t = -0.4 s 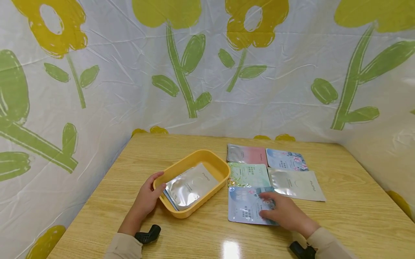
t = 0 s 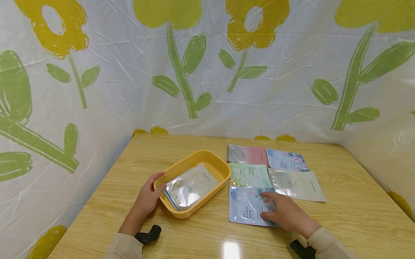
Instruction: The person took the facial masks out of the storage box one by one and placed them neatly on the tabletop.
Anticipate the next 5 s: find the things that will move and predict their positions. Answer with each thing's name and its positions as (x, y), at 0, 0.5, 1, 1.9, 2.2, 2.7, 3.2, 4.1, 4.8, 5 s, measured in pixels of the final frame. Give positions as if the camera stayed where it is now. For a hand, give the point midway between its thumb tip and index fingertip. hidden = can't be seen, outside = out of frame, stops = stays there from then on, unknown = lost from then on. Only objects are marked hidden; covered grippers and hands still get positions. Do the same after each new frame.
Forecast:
blue mask packet with pink flowers: (254, 206) (252, 207) (244, 205) stops
right hand: (267, 205) (270, 204) (265, 193) (226, 169) (216, 165) (210, 163) (206, 164) (204, 167) stops

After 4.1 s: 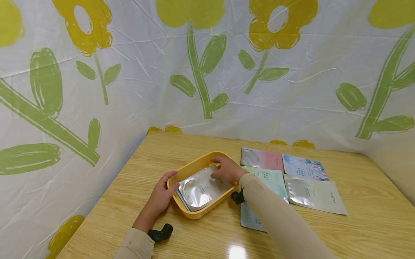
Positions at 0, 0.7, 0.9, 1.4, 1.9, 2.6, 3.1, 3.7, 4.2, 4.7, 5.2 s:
silver mask packet: (205, 188) (205, 188) (204, 188) (202, 190) (202, 189) (202, 190) (202, 190) (201, 189) (202, 187) (206, 184) (220, 180)
right hand: (217, 168) (217, 169) (217, 170) (214, 171) (214, 173) (214, 179) (214, 182) (212, 183) (209, 183) (213, 178) (230, 173)

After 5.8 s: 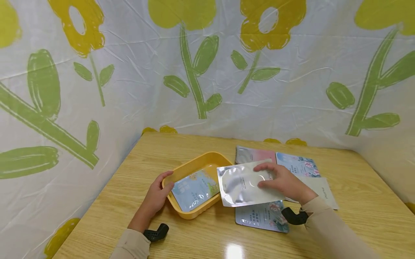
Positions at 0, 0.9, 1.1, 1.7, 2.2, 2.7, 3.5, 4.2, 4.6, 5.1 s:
silver mask packet: (250, 183) (307, 208) (316, 213) (327, 218) (320, 218) (320, 218) stops
right hand: (263, 178) (320, 203) (330, 207) (342, 212) (334, 213) (332, 214) (333, 218) (343, 214) (346, 214) (337, 206)

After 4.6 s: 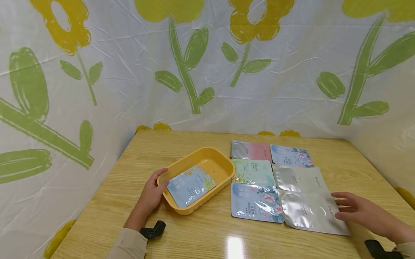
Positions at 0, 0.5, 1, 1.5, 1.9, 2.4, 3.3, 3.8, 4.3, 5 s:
right hand: (340, 203) (331, 195) (281, 177) (242, 168) (221, 165) (213, 168) (213, 175) (209, 176) (208, 174) (204, 173)

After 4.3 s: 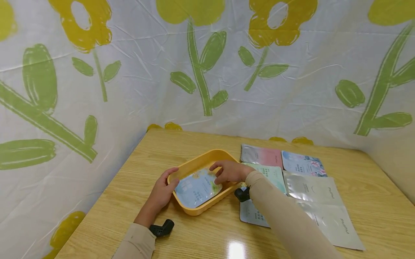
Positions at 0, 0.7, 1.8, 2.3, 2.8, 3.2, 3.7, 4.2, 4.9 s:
light blue mask packet with yellow flowers: (198, 188) (198, 188) (197, 185) (197, 184) (208, 180) (243, 180) (274, 195) (297, 221) (301, 249)
right hand: (219, 177) (215, 176) (205, 180) (203, 183) (220, 178) (257, 181) (292, 197) (315, 223) (318, 250)

